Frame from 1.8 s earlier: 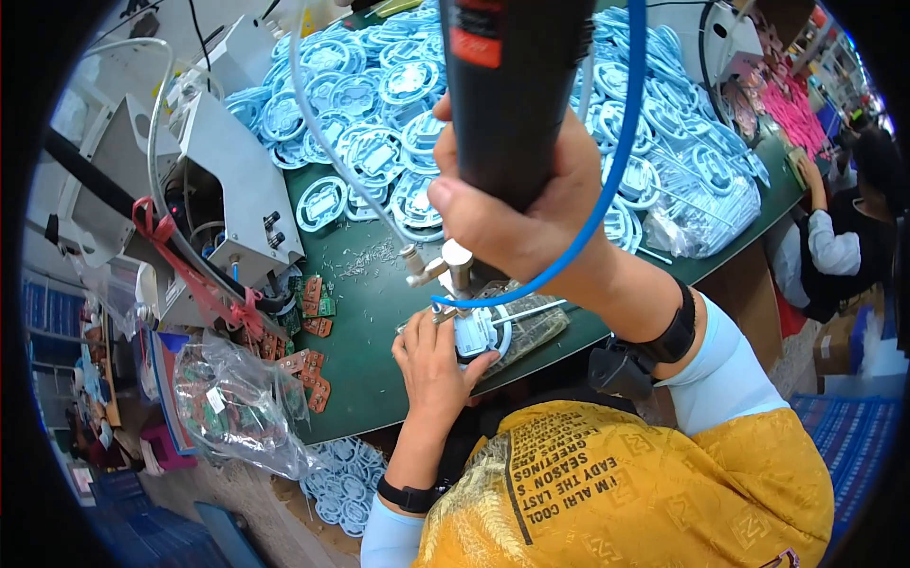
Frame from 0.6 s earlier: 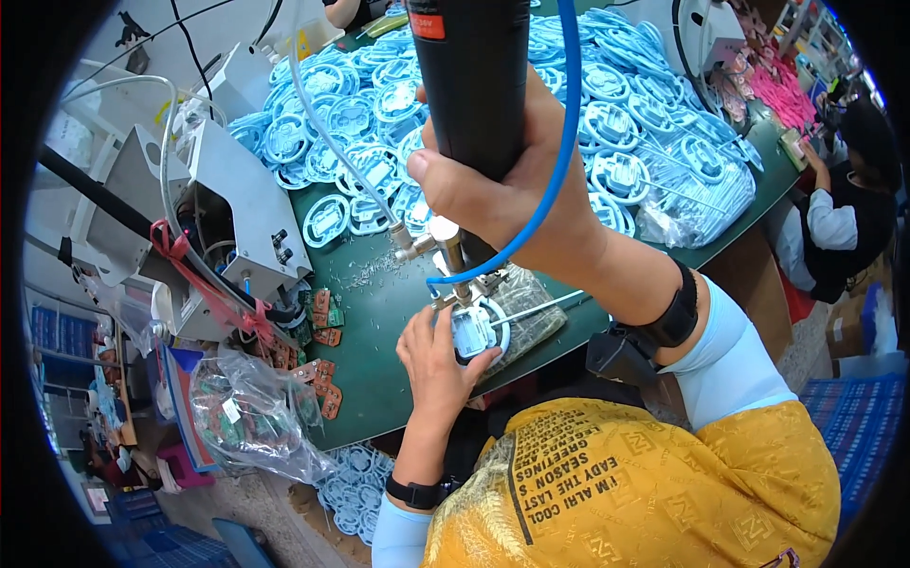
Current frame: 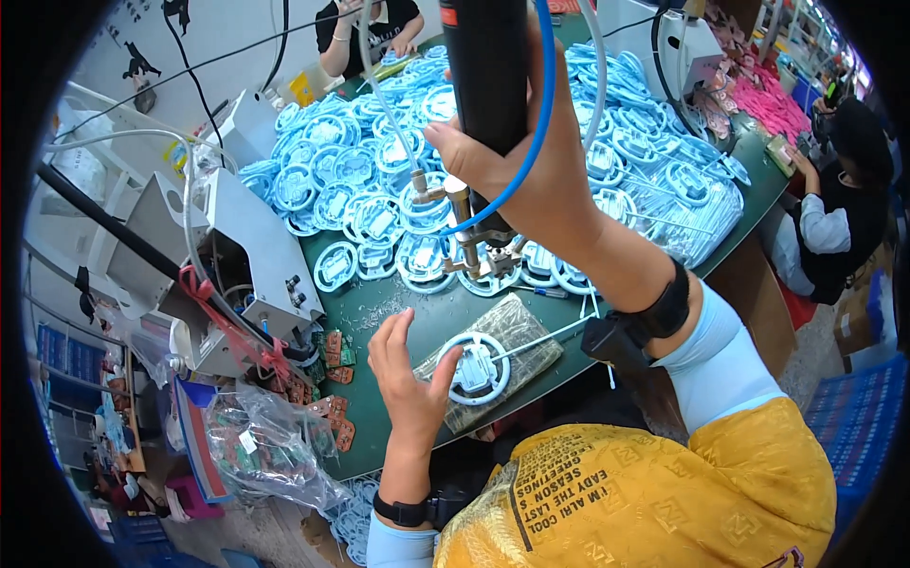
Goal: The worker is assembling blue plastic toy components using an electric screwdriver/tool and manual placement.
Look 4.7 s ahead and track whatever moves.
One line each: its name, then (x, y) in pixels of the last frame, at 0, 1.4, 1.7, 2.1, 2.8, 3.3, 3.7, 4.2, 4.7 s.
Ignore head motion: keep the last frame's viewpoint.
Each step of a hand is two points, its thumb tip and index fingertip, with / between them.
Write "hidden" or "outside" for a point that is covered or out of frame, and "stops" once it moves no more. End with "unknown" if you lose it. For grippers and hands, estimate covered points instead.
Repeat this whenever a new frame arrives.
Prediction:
black electric screwdriver: (491, 82) (428, 173) (450, 140) (416, 178) (430, 187) (531, 99) (565, 112) (524, 86) (524, 86)
blue plastic ring with long stick: (473, 368) (481, 361) (479, 362) (482, 362) (482, 363) (466, 368) (438, 406) (455, 414) (469, 412)
left hand: (459, 353)/(411, 314) (504, 388)/(468, 346) (498, 389)/(470, 331) (504, 382)/(473, 335) (500, 388)/(475, 343) (483, 397)/(455, 337) (456, 407)/(424, 404) (483, 416)/(425, 403) (474, 428)/(461, 404)
right hand: (433, 120)/outside (395, 237)/(408, 189) (403, 181)/(430, 144) (388, 238)/(405, 173) (403, 249)/(421, 197) (449, 144)/(473, 76) (516, 138)/(524, 90) (492, 438)/(508, 395) (482, 433)/(495, 410)

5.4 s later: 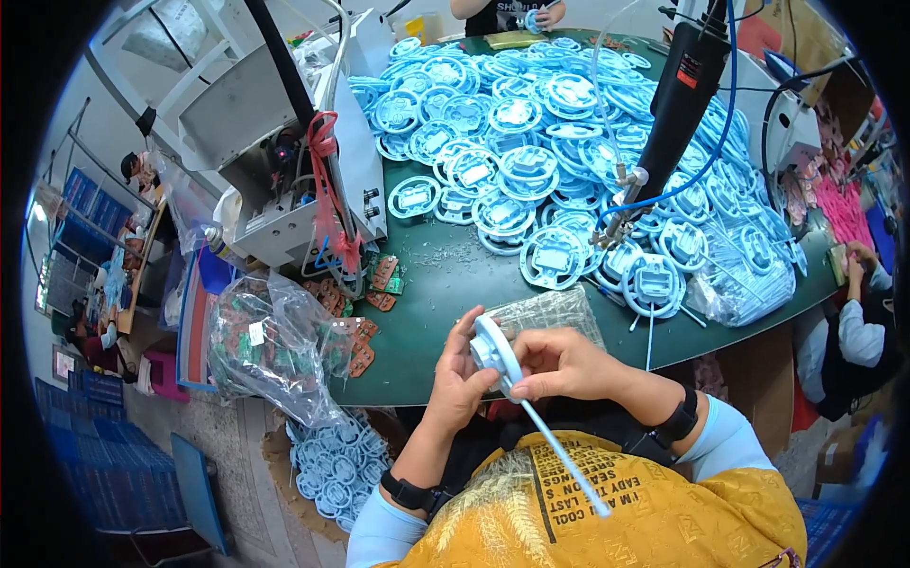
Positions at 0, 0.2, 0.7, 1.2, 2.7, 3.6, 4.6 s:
blue plastic ring with long stick: (496, 356) (489, 367) (466, 371) (441, 357) (361, 478) hidden hidden
blue plastic ring housing: (552, 258) (552, 258) (552, 258) (552, 258) (552, 258) (507, 271) (548, 325)
small brown circuit board: hidden hidden hidden hidden hidden (352, 329) (479, 353)
left hand: (499, 370)/(477, 308) (473, 373)/(491, 309) (456, 386)/(490, 326) (432, 364)/(463, 315) (348, 466)/(339, 463) (403, 336)/(398, 323) (478, 378)/(474, 363)
right hand: (511, 391)/(515, 377) (513, 394)/(511, 377) (501, 394)/(508, 389) (507, 389)/(513, 388) (546, 332)/(543, 317) (542, 285)/(548, 278) (588, 341)/(577, 321)

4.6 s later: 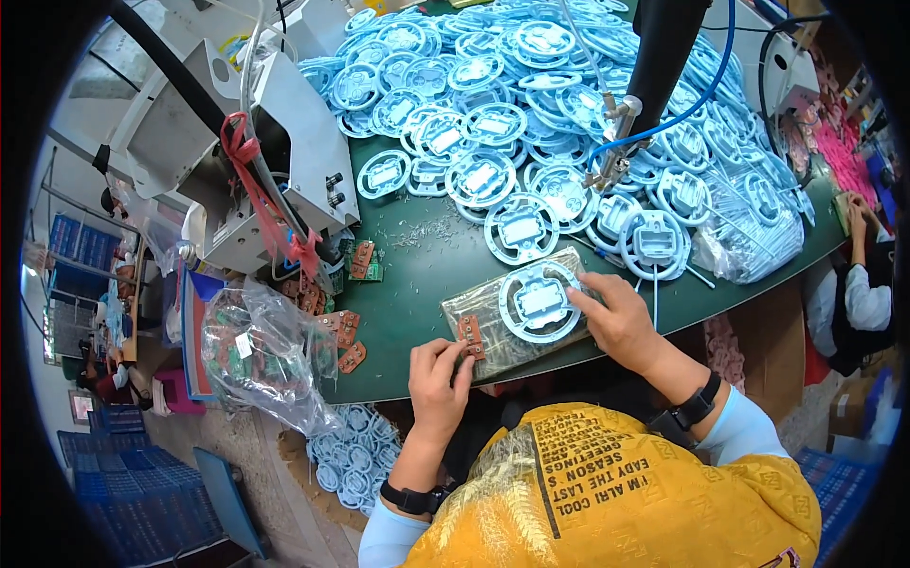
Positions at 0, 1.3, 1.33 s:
blue plastic ring housing: (540, 301) (523, 324) (523, 324)
small brown circuit board: (471, 335) (519, 324) (519, 324)
left hand: (473, 361)/(465, 346) (515, 329)/(521, 319) (515, 329)/(521, 319)
right hand: (588, 310)/(573, 291) (558, 327)/(552, 313) (558, 327)/(551, 313)

